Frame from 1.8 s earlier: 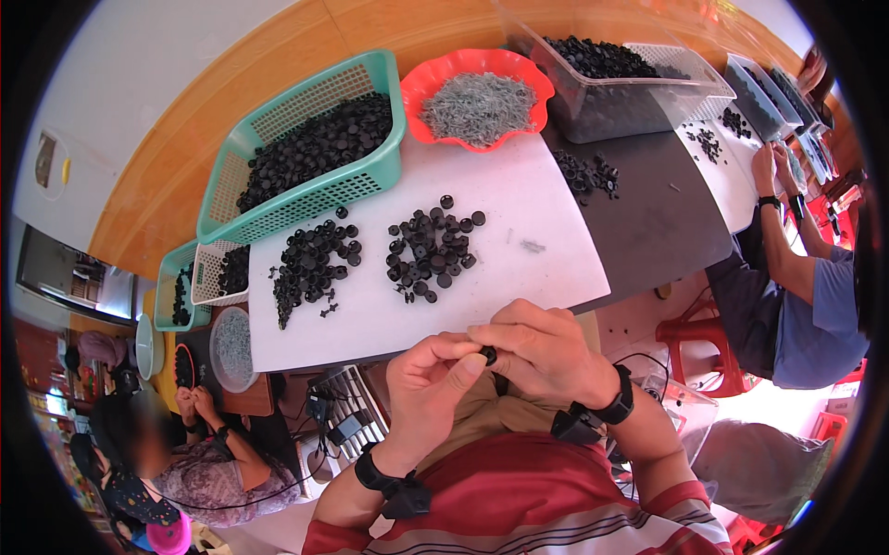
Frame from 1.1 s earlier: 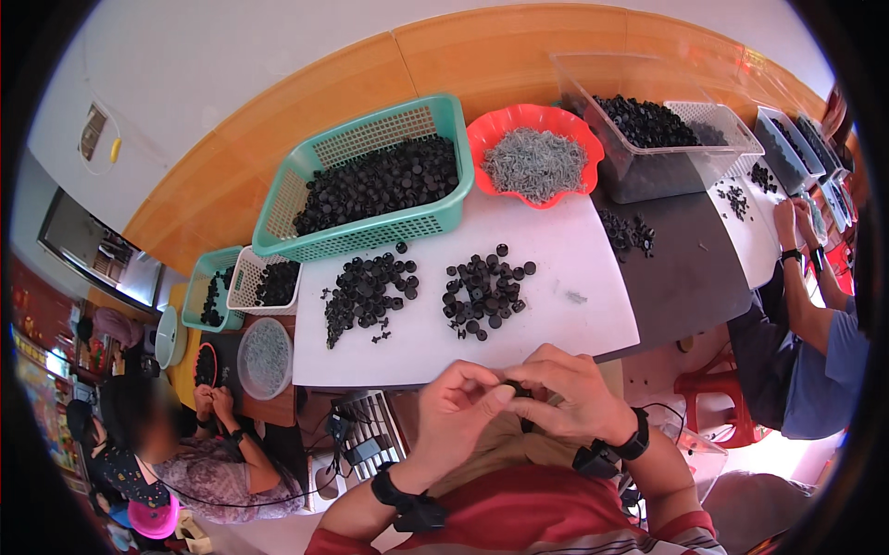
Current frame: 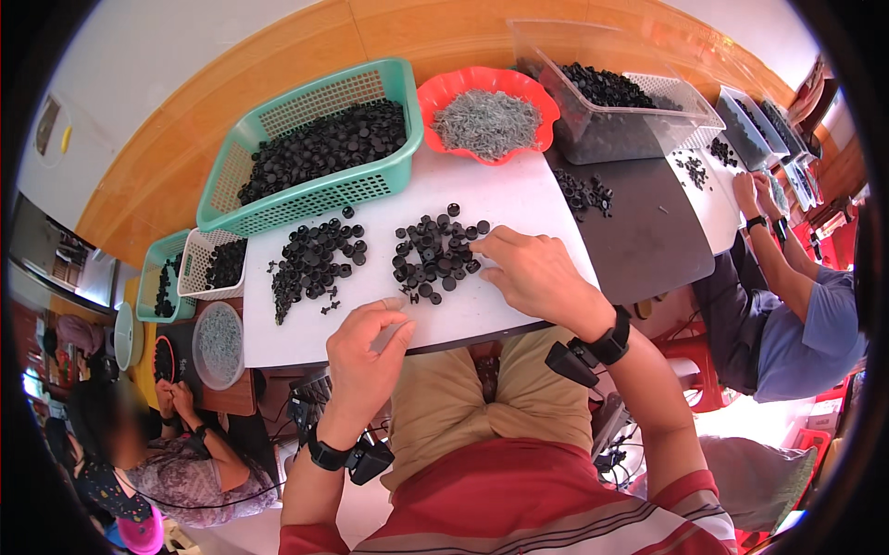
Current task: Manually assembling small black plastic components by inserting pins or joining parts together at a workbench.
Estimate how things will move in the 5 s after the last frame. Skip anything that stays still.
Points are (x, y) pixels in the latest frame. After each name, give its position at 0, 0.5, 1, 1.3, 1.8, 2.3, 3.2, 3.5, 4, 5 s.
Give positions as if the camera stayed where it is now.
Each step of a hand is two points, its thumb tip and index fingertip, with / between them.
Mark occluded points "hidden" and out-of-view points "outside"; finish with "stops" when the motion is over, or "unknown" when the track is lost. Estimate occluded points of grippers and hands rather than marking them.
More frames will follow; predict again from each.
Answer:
small black plastic axle piece: hidden hidden hidden hidden hidden (436, 307) (458, 331) (463, 333) (468, 336) (482, 345)
thin metal pin: hidden hidden (471, 342) (459, 344) (483, 337) (494, 339) (473, 333) (473, 334) (474, 337) hidden
left hand: (408, 326)/(400, 318) (425, 338)/(417, 330) (467, 353)/(467, 334) (448, 349)/(448, 342) (436, 316)/(432, 292) (436, 317)/(431, 302) (460, 340)/(446, 321) (461, 342)/(456, 326) (457, 344)/(461, 327) (481, 353)/(471, 328)
right hand: (491, 273)/(483, 253) (500, 263)/(495, 242) (486, 356)/(483, 337) (474, 365)/(466, 349) (492, 346)/(492, 332) (503, 348)/(505, 336) (486, 336)/(486, 327) (484, 339)/(483, 332) (486, 345)/(490, 341) (496, 353)/(487, 338)

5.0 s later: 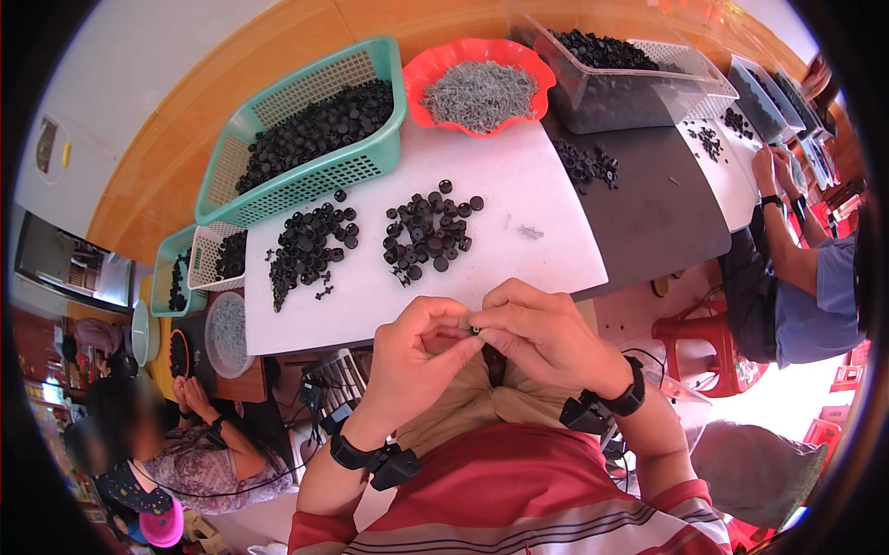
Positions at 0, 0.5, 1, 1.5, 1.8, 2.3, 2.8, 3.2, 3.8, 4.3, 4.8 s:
small black plastic axle piece: (475, 329) (472, 321) (471, 318) (470, 317) (477, 318) (498, 314) (508, 309) (492, 313) (491, 306) (488, 321) (481, 326)
round black plastic cap: (414, 273) (414, 273) (414, 273) (414, 273) (414, 273) (414, 272) (411, 280) (443, 310) (481, 326) (462, 321) (465, 323)
left hand: (475, 337)/(464, 310) (455, 328)/(464, 306) (449, 319)/(463, 301) (449, 318)/(460, 305) (453, 323)/(461, 308) (414, 288)/(409, 272) (415, 293)/(410, 287) (450, 323)/(440, 300) (473, 341)/(478, 310) (443, 330)/(451, 303) (443, 330)/(453, 303)
right hand: (490, 337)/(479, 321) (476, 342)/(473, 314) (473, 328)/(477, 307) (466, 333)/(477, 308) (472, 329)/(482, 307) (487, 327)/(503, 302) (495, 323)/(508, 301) (482, 327)/(493, 303) (481, 319)/(494, 295) (479, 334)/(491, 307) (475, 341)/(484, 316)

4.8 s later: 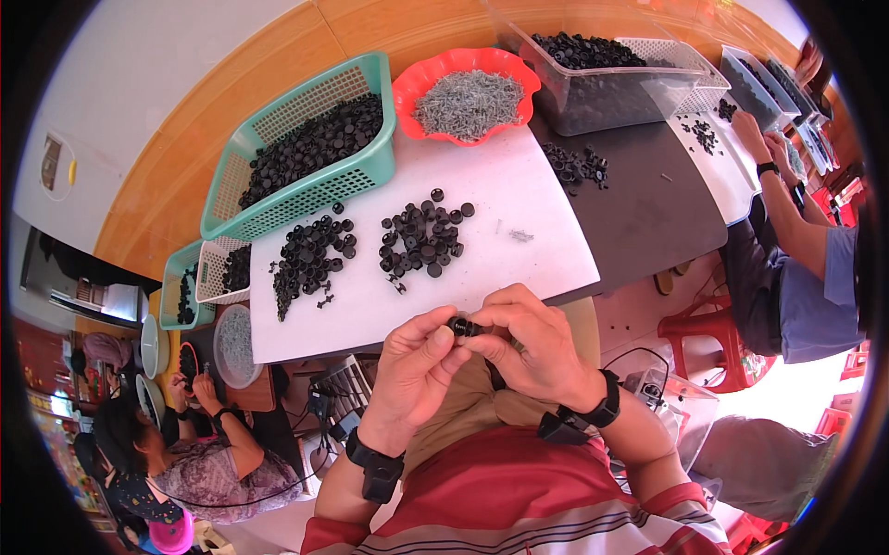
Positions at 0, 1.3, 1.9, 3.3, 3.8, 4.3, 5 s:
round black plastic cap: (457, 326) (470, 333) (476, 342) hidden hidden hidden hidden
left hand: (438, 333)/(446, 307) (456, 341)/(465, 321) (464, 349)/(473, 329) (477, 365)/(458, 348) (335, 247)/(319, 238) (265, 232)/(253, 221) (409, 300)/(405, 283)
right hand: (469, 343)/(475, 319) (479, 354)/(485, 328) (483, 362)/(490, 337) (487, 370)/(473, 351) (474, 367)/(468, 336) (482, 367)/(478, 352) (470, 369)/(466, 357)

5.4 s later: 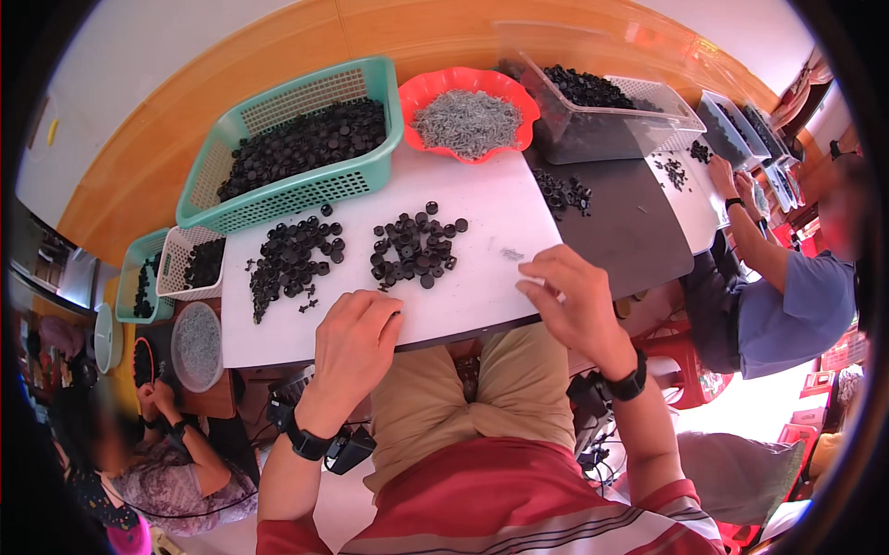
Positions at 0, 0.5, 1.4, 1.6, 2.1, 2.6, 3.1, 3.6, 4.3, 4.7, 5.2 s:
small black plastic axle piece: (397, 314) (406, 314) (425, 315) (438, 322) (445, 323) (456, 324) (465, 327) (475, 328) (477, 334) (479, 331) (483, 326)
left hand: (395, 319)/(394, 307) (404, 331)/(406, 320) (408, 313)/(418, 304) (419, 320)/(430, 312) (424, 326)/(433, 308) (437, 328)/(444, 312) (446, 331)/(453, 315) (451, 330)/(459, 317) (451, 326)/(462, 323) (453, 325)/(465, 315) (453, 324)/(465, 309)
right hand: (525, 289)/(524, 274) (501, 246)/(502, 235) (450, 321)/(451, 312) (451, 320)/(452, 309) (456, 329)/(461, 317) (462, 341)/(467, 330) (468, 340)/(471, 329) (477, 340)/(478, 319) (473, 349)/(474, 316) (474, 345)/(468, 311) (476, 340)/(482, 318)

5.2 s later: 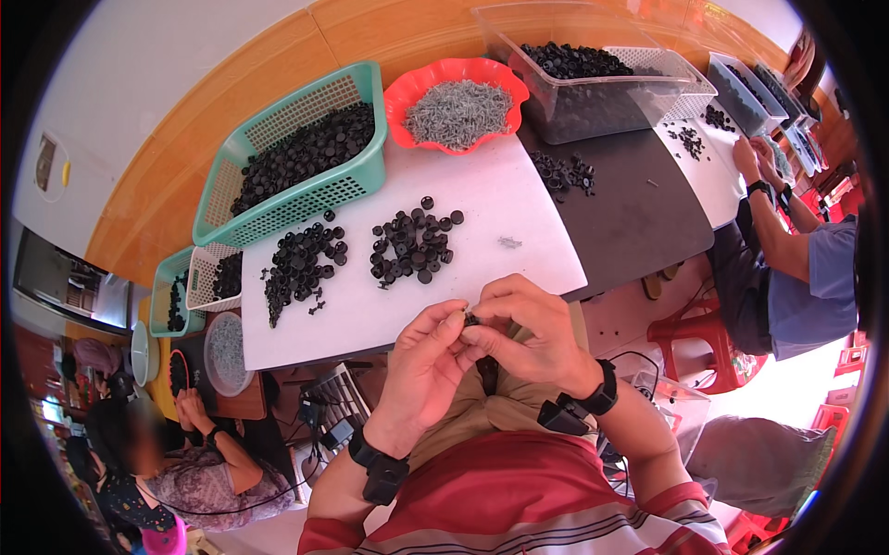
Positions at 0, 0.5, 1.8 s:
small black plastic axle piece: (471, 319) (468, 320) (497, 309)
left hand: (449, 318)/(461, 302) (447, 321)/(454, 311) (423, 303)/(422, 288)
right hand: (472, 334)/(474, 310) (473, 329)/(471, 310) (494, 322)/(502, 294)

